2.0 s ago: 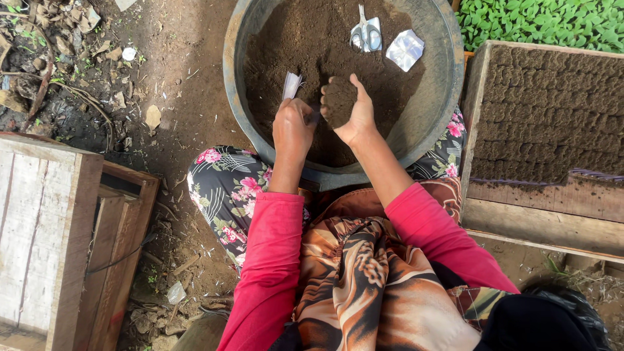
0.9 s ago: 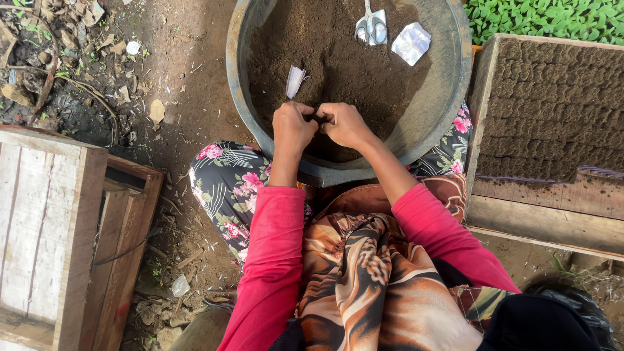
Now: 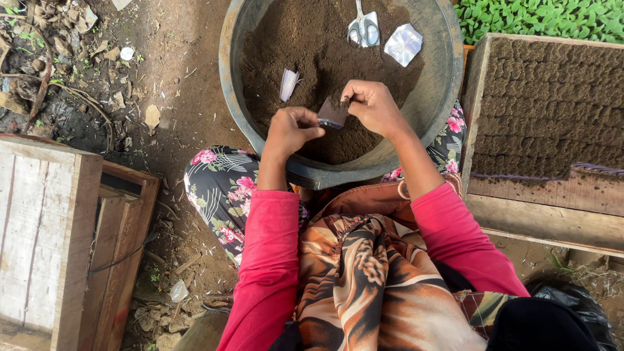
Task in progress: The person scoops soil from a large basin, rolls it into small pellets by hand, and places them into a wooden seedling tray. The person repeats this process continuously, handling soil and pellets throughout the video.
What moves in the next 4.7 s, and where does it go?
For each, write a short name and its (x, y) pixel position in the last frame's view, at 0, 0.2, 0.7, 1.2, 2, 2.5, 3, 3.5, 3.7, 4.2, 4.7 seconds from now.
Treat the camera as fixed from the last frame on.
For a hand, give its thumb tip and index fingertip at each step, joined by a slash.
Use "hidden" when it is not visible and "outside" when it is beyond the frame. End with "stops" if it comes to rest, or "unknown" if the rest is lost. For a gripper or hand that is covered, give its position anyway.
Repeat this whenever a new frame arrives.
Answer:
small plastic seedling bag: (332, 112) (321, 119) (317, 117) (374, 111) (580, 175) (572, 172) stops
small plastic seedling bag: hidden hidden hidden hidden hidden (292, 76) (319, 107) (308, 123) (310, 123) (315, 124) (319, 124)
left hand: (322, 133)/(318, 123) (333, 130)/(330, 122) (324, 127)/(324, 114) (372, 126)/(372, 84) (281, 87)/(279, 81) (279, 82)/(281, 80) (309, 92)/(312, 103) (303, 113)/(307, 110) (302, 114)/(304, 106) (309, 124)/(304, 116) (312, 124)/(308, 124)
right hand: (352, 106)/(345, 104) (345, 104)/(334, 103) (339, 123)/(336, 120) (372, 122)/(368, 100) (576, 173)/(581, 167) (523, 90)/(532, 79) (315, 105)/(315, 99) (337, 108)/(355, 113) (337, 95)/(345, 105) (335, 63)/(336, 75) (331, 63)/(313, 74)

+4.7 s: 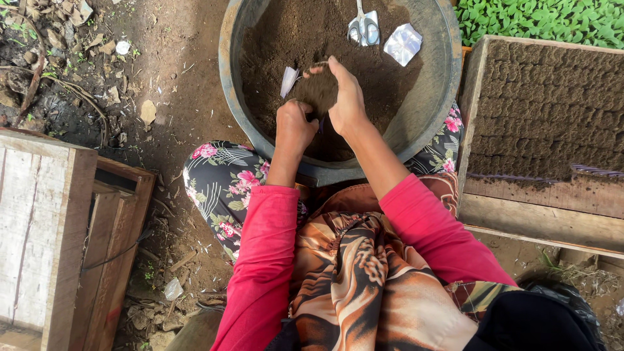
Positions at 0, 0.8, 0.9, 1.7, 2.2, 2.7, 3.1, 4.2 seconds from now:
small plastic seedling bag: (320, 121) (328, 118) (334, 121) (565, 144) (576, 178) (574, 170) stops
small plastic seedling bag: hidden hidden hidden hidden hidden (282, 73) (283, 75) (314, 83)
left hand: (312, 121)/(308, 121) (320, 131)/(319, 103) (333, 134)/(332, 118) (294, 74)/(284, 59) (282, 82)/(280, 76) (286, 74)/(273, 80) (274, 72)/(276, 71) (318, 84)/(314, 90)
right hand: (332, 59)/(315, 71) (343, 115)/(336, 114) (350, 114)/(343, 113) (561, 148)/(567, 138) (580, 185)/(581, 166) (542, 102)/(556, 100) (386, 69)/(383, 62) (314, 94)/(320, 86)

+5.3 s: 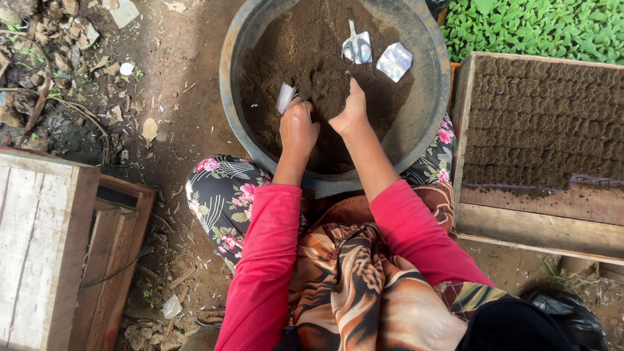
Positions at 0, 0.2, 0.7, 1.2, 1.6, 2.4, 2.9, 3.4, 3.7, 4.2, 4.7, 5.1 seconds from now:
small plastic seedling bag: hidden hidden hidden (325, 117) (336, 115) (320, 115) (348, 115) (508, 117) (613, 179) (588, 183) (576, 178) (576, 178)
small plastic seedling bag: hidden hidden hidden hidden hidden hidden hidden hidden hidden hidden (283, 91) (309, 95)
left hand: (316, 126)/(311, 115) (320, 126)/(311, 123) (318, 125)/(314, 114) (310, 124)/(313, 103) (332, 129)/(330, 118) (330, 122)/(326, 108) (345, 129)/(344, 120) (331, 93)/(330, 74) (283, 99)/(280, 89) (279, 99)/(278, 95) (276, 94)/(278, 92) (304, 97)/(301, 97)
right hand: (344, 72)/(326, 73) (345, 64)/(330, 67) (326, 93)/(317, 93) (336, 120)/(329, 116) (348, 110)/(342, 107) (330, 155)/(325, 150) (356, 114)/(345, 97) (486, 128)/(497, 111) (602, 185)/(616, 184) (579, 188)/(582, 176) (513, 81)/(518, 71) (318, 99)/(317, 88)

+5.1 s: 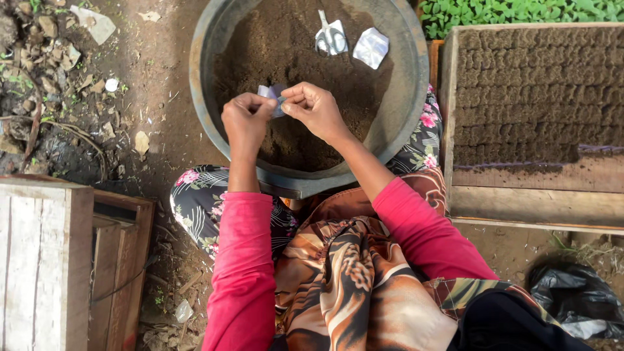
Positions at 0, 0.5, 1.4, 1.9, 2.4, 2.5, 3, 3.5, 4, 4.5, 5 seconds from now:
small plastic seedling bag: (276, 101) (278, 112) hidden hidden (297, 117) (298, 117) (284, 113) (288, 116) (316, 112) (561, 120) (595, 150)
left hand: (273, 103)/(270, 103) (275, 109)/(271, 106) (293, 123)/(288, 121) (298, 124)/(285, 126) (294, 121)/(294, 105) (290, 121)/(288, 100) (304, 121)/(300, 107) (298, 125)/(298, 110) (319, 124)/(307, 87) (261, 105)/(253, 99) (256, 106)/(255, 100)
right hand: (284, 105)/(282, 94) (329, 86)/(341, 88) (321, 65)/(305, 71) (312, 68)/(294, 78) (314, 116)/(304, 115) (315, 113)/(306, 111) (308, 145)/(302, 136) (304, 113)/(298, 104) (318, 120)/(311, 96) (553, 125)/(572, 114) (595, 160)/(594, 147)

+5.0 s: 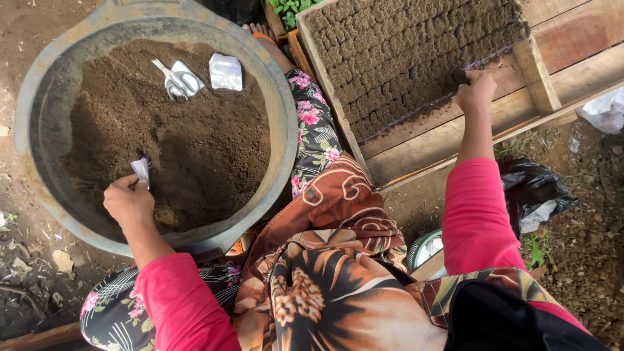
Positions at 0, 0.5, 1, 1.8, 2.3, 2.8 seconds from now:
small plastic seedling bag: (462, 78) (448, 90) (425, 109) stops
small plastic seedling bag: hidden (136, 169) (135, 176) (154, 176) (162, 173) (158, 182)
left hand: (142, 183)/(138, 177) (143, 179)/(128, 181) (142, 183)/(140, 184) (145, 177)/(146, 180) (150, 180)/(154, 180) (151, 188)/(149, 178)
right hand: (466, 87)/(461, 75) (428, 65)/(431, 50) (141, 172)/(138, 158) (156, 155)/(163, 145) (173, 141)/(174, 136) (180, 130)/(200, 123)

